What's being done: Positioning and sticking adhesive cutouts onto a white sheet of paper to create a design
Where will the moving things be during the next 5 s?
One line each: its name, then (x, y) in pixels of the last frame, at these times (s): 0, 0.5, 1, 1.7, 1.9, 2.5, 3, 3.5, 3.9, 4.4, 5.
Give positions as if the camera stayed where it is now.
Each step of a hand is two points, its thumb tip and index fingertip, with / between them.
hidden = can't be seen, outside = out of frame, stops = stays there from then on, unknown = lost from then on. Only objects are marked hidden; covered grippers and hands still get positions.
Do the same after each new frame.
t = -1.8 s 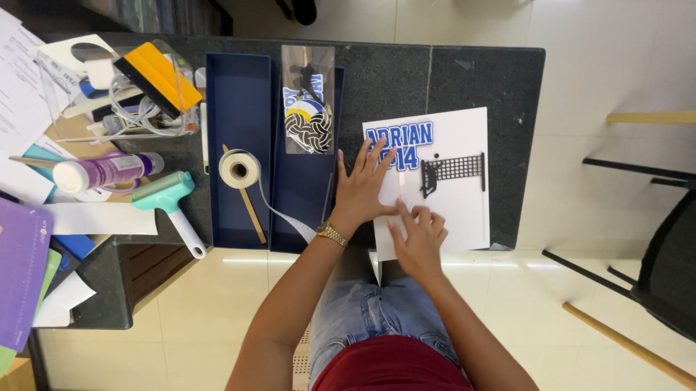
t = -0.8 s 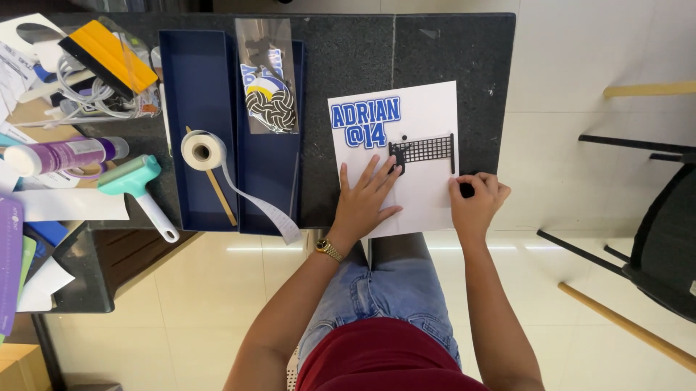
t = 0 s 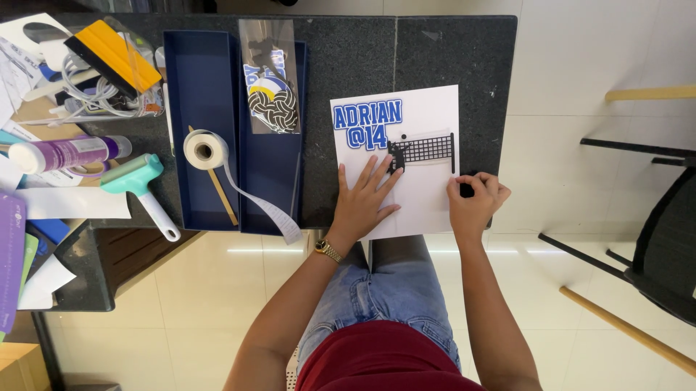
small white adhesive label: hidden hidden hidden hidden hidden hidden hidden (285, 239) (457, 189) (463, 172) (461, 170)
left hand: (400, 205)/(403, 171) (403, 206)/(405, 172) (352, 208)/(341, 175) (289, 248)/(272, 231) (274, 243)/(256, 230) (283, 252)/(269, 228) (284, 250)/(270, 230) (285, 244)/(282, 235) (364, 236)/(361, 206) (409, 223)/(403, 168) (404, 223)/(401, 170)
right hand: (456, 179)/(459, 183) (456, 183)/(460, 187) (442, 178)/(446, 181) (305, 238)/(308, 229) (296, 247)/(297, 234) (291, 243)/(287, 226) (287, 242)/(280, 227) (289, 241)/(291, 242) (455, 195)/(459, 194) (456, 190)/(465, 178) (452, 191)/(462, 177)

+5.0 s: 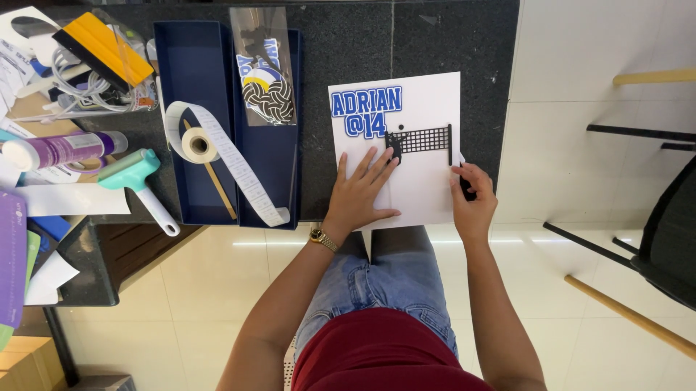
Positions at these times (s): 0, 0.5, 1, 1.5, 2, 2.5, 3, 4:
small white adhesive label: (461, 159) (463, 157) (423, 195) hidden hidden hidden hidden hidden
right hand: (452, 180)/(462, 166) (450, 183)/(464, 165) (420, 197)/(423, 194) (397, 203)/(395, 201) (395, 201)/(396, 199) (395, 202)/(395, 200) (396, 201)/(395, 199) (400, 203)/(403, 203)

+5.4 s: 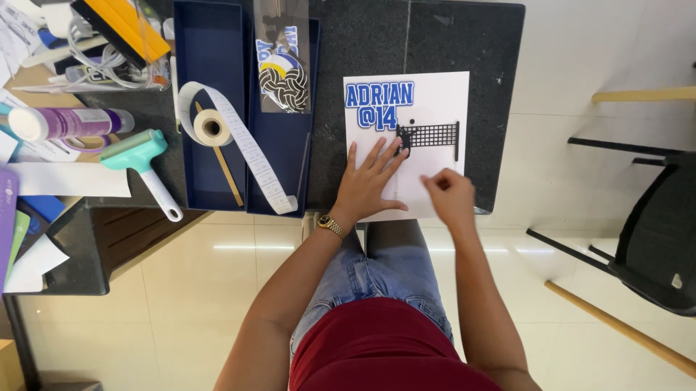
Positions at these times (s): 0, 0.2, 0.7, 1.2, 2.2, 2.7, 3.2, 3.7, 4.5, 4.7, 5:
small white adhesive label: hidden hidden hidden hidden hidden (491, 165) (482, 156) (482, 155) (484, 152) (485, 153) (487, 175)
left hand: (411, 210)/(408, 152) (405, 199)/(395, 143) (251, 207)/(230, 199) (272, 213)/(259, 193) (341, 216)/(338, 184) (416, 173)/(423, 147) (401, 180)/(404, 148) (404, 177)/(406, 148) (403, 177)/(405, 148) (409, 177)/(409, 147) (462, 202)/(466, 169)
right hand: (424, 181)/(430, 184) (471, 180)/(473, 183) (325, 196)/(320, 184) (283, 205)/(280, 194) (430, 193)/(428, 189) (484, 194)/(492, 172) (466, 186)/(482, 161) (461, 187)/(481, 161) (461, 183)/(483, 158) (463, 184)/(484, 159) (484, 182)/(489, 177)

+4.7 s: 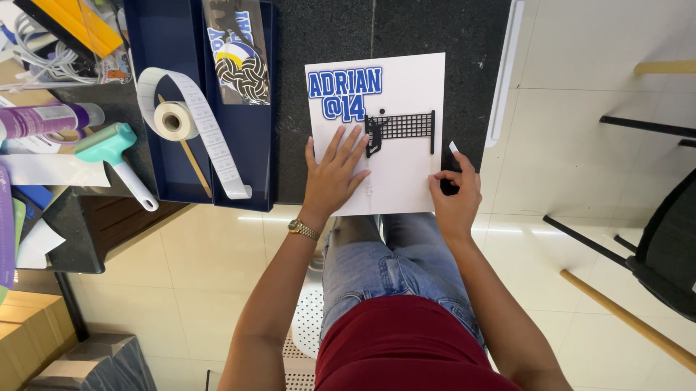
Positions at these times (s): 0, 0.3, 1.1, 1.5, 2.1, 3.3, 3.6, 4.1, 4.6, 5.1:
small white adhesive label: (454, 147) (457, 170) (431, 192) (431, 192) (431, 192) (429, 196) (428, 195) hidden hidden hidden
left hand: (372, 171)/(372, 139) (428, 199)/(433, 164) (437, 206)/(438, 165) (437, 205)/(439, 165) (437, 204)/(440, 164) (439, 205)/(440, 164) (438, 206)/(440, 165) (432, 203)/(440, 164) (429, 202)/(439, 164) (407, 191)/(396, 150)
right hand: (432, 179)/(454, 153) (457, 177)/(462, 171) (434, 193)/(432, 189) (435, 193)/(434, 187) (435, 191)/(434, 186) (438, 198)/(438, 196) (442, 190)/(443, 187) (431, 196)/(435, 193) (429, 196)/(436, 190) (445, 183)/(448, 175)

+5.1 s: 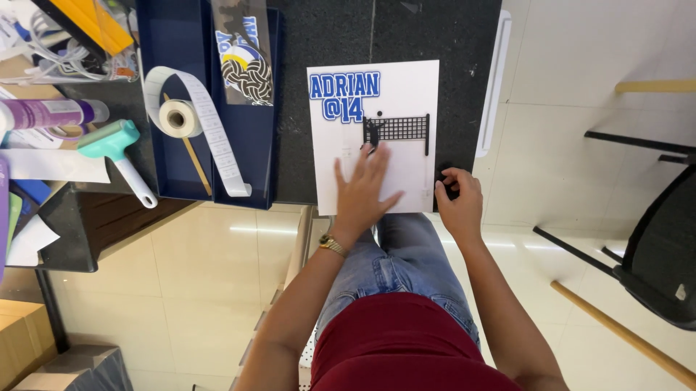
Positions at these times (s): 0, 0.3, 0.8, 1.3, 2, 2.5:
small clear packet of volleyball cutouts: (242, 48) (242, 48) (242, 48) (242, 48) outside (382, 26)
left hand: (403, 189)/(393, 149) (375, 178)/(368, 147) (376, 184)/(363, 149) (221, 172)/(201, 149) (259, 192)/(266, 177) (323, 225)/(318, 223)
right hand: (439, 183)/(442, 175) (416, 165)/(423, 144) (411, 169)/(429, 143) (295, 81)/(301, 42) outside (425, 13)/(434, 20)

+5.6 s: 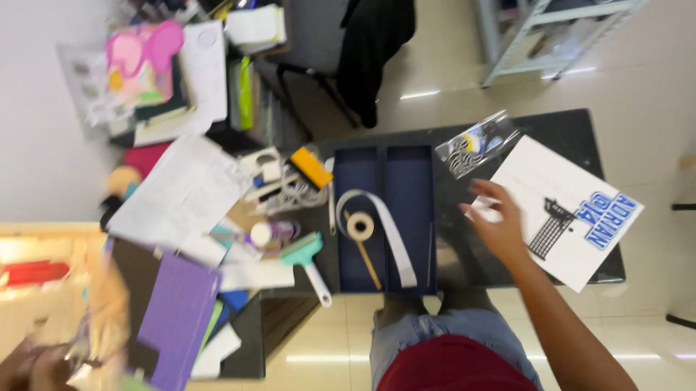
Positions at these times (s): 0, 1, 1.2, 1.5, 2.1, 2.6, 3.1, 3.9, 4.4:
white sheet with ADRIAN @14 and net cutouts: (555, 212) (555, 212) (555, 212) (555, 212) (555, 212) (555, 212) (574, 206) (636, 293) (650, 266)
large clear plastic sleeve: (98, 315) (475, 196) (488, 192) (530, 183) (586, 200) (583, 191) (616, 161) (608, 150) (593, 153)
left hand: (78, 360)/(76, 347) (358, 158)/(348, 150) (479, 184)/(448, 165) (531, 251)/(521, 238) (527, 251)/(531, 233) (521, 254)/(523, 239) (511, 246)/(532, 216) (527, 229)/(554, 199) (545, 233)/(576, 209)
right hand: (466, 212)/(475, 185) (515, 209)/(510, 208) (528, 214)/(531, 216) (511, 228)/(524, 234) (518, 247)/(533, 249) (616, 238)/(629, 231) (655, 234)/(660, 222) outside outside

